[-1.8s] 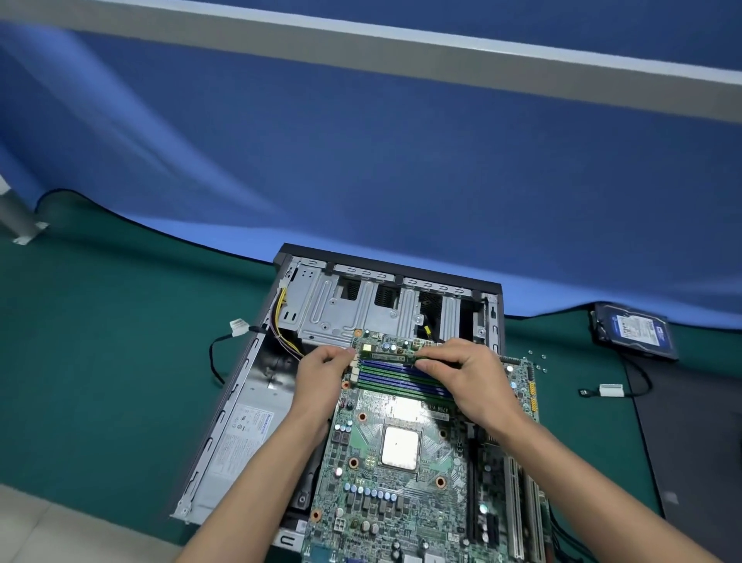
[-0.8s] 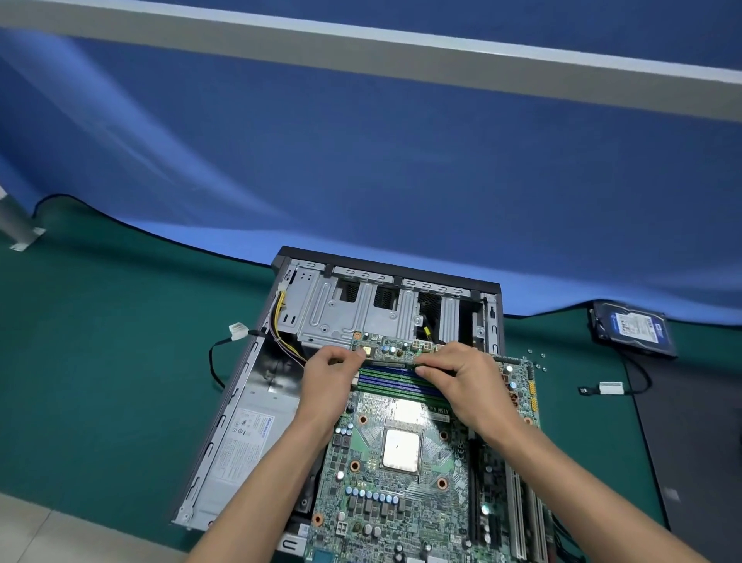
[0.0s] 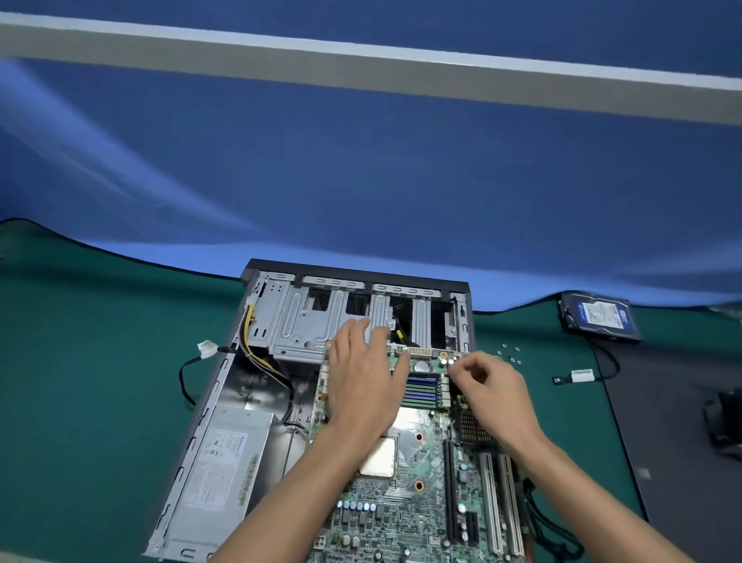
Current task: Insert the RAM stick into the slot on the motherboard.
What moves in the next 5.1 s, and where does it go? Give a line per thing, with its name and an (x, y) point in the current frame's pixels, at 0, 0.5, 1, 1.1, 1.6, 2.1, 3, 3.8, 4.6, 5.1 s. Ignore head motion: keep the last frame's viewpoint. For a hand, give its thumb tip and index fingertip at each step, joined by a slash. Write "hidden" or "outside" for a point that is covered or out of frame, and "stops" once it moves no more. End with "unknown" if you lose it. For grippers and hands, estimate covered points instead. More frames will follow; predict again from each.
green RAM stick: (415, 376) (415, 376) (420, 383) (418, 382) (421, 381) (427, 381) (370, 376) (365, 373) (321, 452) (321, 452)
left hand: (406, 345)/(387, 323) (407, 359)/(391, 336) (412, 359)/(397, 341) (411, 359)/(397, 343) (413, 360)/(399, 347) (416, 357)/(393, 361) (341, 366)/(325, 364) (338, 373)/(330, 368) (337, 370)/(319, 373) (359, 399)/(340, 394)
right hand: (449, 364)/(446, 374) (443, 366)/(455, 392) (430, 360)/(454, 386) (421, 358)/(451, 382) (420, 359)/(452, 387) (420, 363)/(459, 389) (334, 368)/(379, 362) (333, 367)/(378, 361) (369, 364)/(404, 344) (462, 409)/(506, 424)

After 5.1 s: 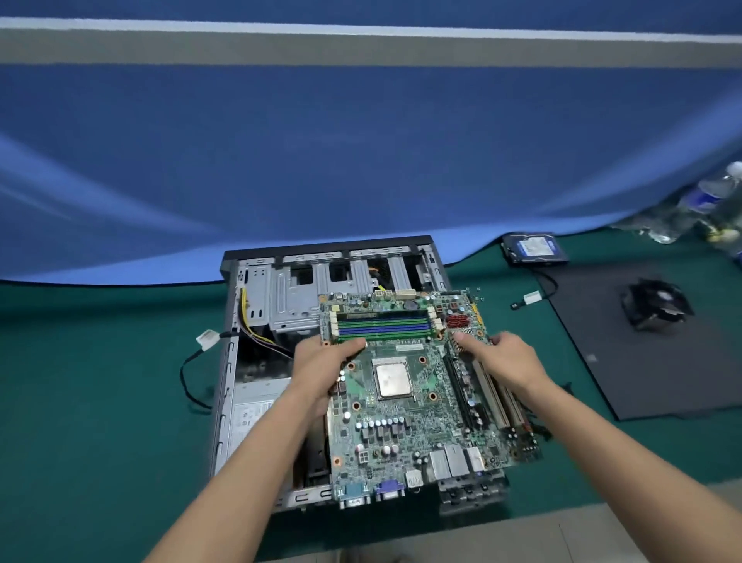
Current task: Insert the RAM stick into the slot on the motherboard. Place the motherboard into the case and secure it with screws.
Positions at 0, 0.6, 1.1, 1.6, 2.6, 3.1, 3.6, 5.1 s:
green motherboard: (417, 392) (349, 426) (363, 412) (372, 419) (372, 408) (372, 420) (373, 414) (379, 385)
left hand: (367, 343)/(347, 348) (273, 368)/(264, 372) (293, 362)/(292, 369) (309, 374)/(300, 393) (364, 355)/(339, 366) (378, 355)/(339, 377) (345, 351)/(332, 363) (356, 360)/(353, 358)
right hand: (454, 328)/(488, 338) (406, 357)/(439, 396) (404, 366)/(415, 394) (413, 382)/(423, 393) (416, 380)/(440, 399) (414, 391)/(437, 417) (424, 393)/(444, 417) (418, 361)/(437, 353)

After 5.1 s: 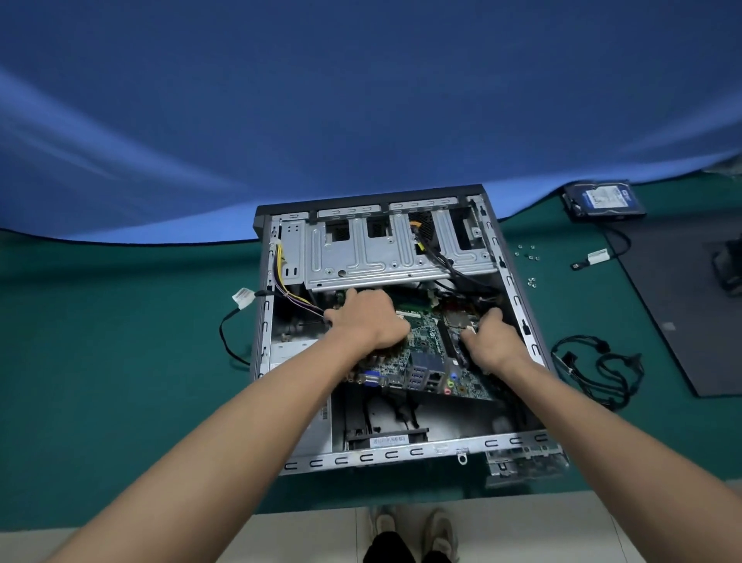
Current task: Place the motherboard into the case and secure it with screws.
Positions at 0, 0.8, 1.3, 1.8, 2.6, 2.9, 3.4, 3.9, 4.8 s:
green motherboard: (420, 348) (423, 367) (422, 364) (419, 353) (425, 322) stops
yellow and black power cable with white plug: hidden hidden hidden hidden (400, 401) (400, 401) (363, 372) (347, 360) (332, 336)
left hand: (397, 322)/(392, 320) (378, 340)/(399, 347) (380, 341)/(396, 345) (363, 346)/(368, 331) (343, 324)/(349, 331) (354, 375)/(348, 389) (372, 391)/(380, 372) (346, 378)/(342, 371) (331, 322)/(321, 336)
right hand: (465, 325)/(485, 317) (456, 373)/(462, 376) (464, 368)/(462, 375) (416, 395)/(409, 372) (388, 347)/(388, 326) (391, 329)/(395, 316) (391, 321)/(396, 320) (390, 316)/(396, 319) (390, 315)/(396, 319)

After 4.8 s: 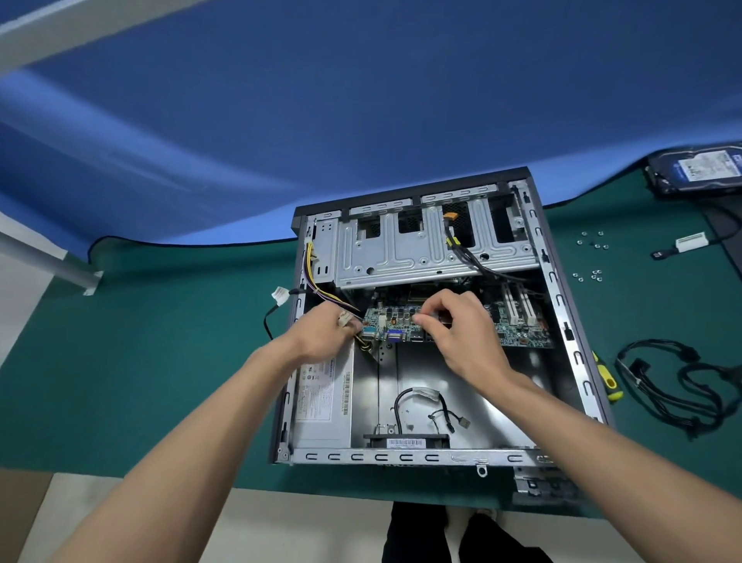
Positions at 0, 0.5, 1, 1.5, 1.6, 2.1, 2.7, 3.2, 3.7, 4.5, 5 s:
green motherboard: (450, 317) (447, 320) (448, 319) (447, 320) (446, 321) (451, 323) (455, 328) (446, 331) (447, 330) (456, 353) (463, 354)
yellow and black power cable with white plug: (357, 334) (357, 335) (352, 334) (341, 317) (341, 315) (356, 316) (420, 344) (420, 344) (420, 344) (430, 374) (433, 376)
black case fan cable: (420, 392) (420, 392) (420, 392) (420, 392) (420, 392) (420, 392) (420, 392) (433, 414) (438, 406) hidden hidden
left hand: (358, 320)/(344, 334) (351, 316)/(365, 324) (342, 324)/(339, 345) (334, 301)/(340, 319) (334, 297)/(340, 315) (354, 301)/(358, 319) (411, 363)/(405, 368) (424, 401)/(428, 387) (441, 394)/(436, 404) (429, 373)/(433, 364) (433, 347)/(429, 325)
right hand: (414, 314)/(421, 318) (404, 321)/(418, 308) (395, 335)/(412, 308) (403, 352)/(425, 327) (399, 340)/(416, 316) (418, 370)/(426, 339) (446, 382)/(451, 358) (435, 376)/(438, 355) (437, 377)/(440, 355) (459, 414)/(449, 402) (491, 354)/(494, 359)

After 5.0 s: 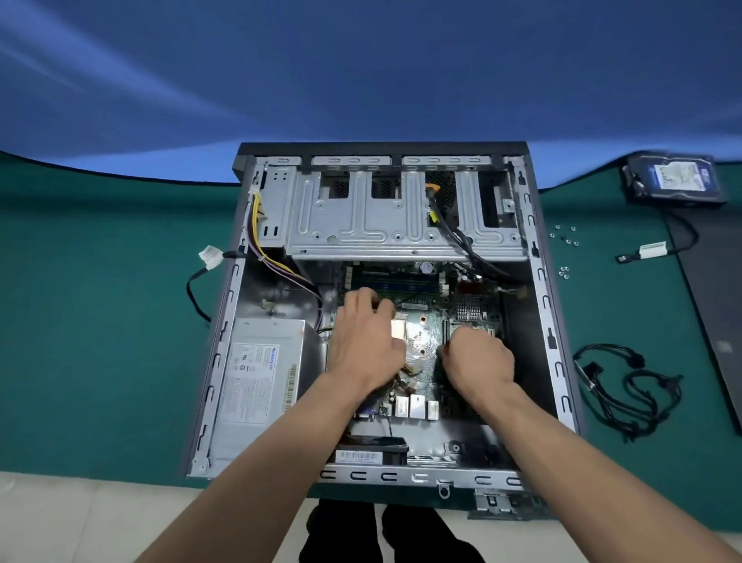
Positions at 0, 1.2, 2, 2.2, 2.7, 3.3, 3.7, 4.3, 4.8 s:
green motherboard: (424, 345) (422, 367) (419, 365) (419, 365) (421, 367) (424, 368) (421, 368) (421, 372) (422, 377)
left hand: (394, 335)/(392, 309) (382, 342)/(383, 350) (382, 324)/(374, 290) (388, 330)/(376, 294) (377, 340)/(381, 310) (406, 371)/(404, 365) (385, 326)/(371, 293) (389, 344)/(376, 303) (383, 348)/(378, 308)
right hand: (453, 347)/(456, 352) (459, 355)/(458, 358) (457, 354)/(460, 364) (456, 353)/(462, 364) (467, 366)/(459, 368) (457, 365)/(454, 364) (459, 359)/(452, 360) (459, 362)/(455, 364) (464, 374)/(457, 375)

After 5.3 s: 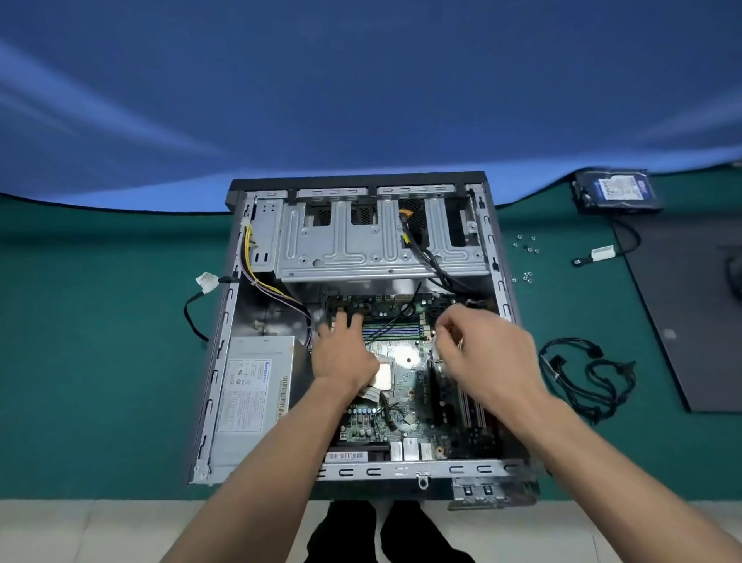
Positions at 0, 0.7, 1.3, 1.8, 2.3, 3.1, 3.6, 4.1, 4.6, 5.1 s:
yellow-handled screwdriver: hidden (506, 337) (506, 337) (506, 337) (506, 337) (516, 310) (502, 308) (475, 367) (484, 359) (481, 341)
small silver screw: hidden hidden (513, 280) (526, 263) (557, 243) (472, 241) (400, 273) (371, 341) (385, 339) (396, 337)
left hand: (364, 355)/(357, 317) (513, 226)/(498, 248) (499, 235)/(500, 235) (503, 226)/(505, 232) (550, 224)/(555, 256) (473, 235)/(479, 249) (383, 272)/(401, 277) (360, 329)/(376, 332) (383, 329)/(402, 331) (397, 328)/(414, 331)
right hand: (442, 321)/(439, 326) (526, 294)/(525, 298) (519, 279)/(517, 279) (524, 264)/(529, 264) (553, 244)/(565, 241) (514, 317)/(530, 323) (503, 328)/(497, 296) (487, 376)/(480, 351) (496, 366)/(490, 344) (524, 337)/(523, 323)

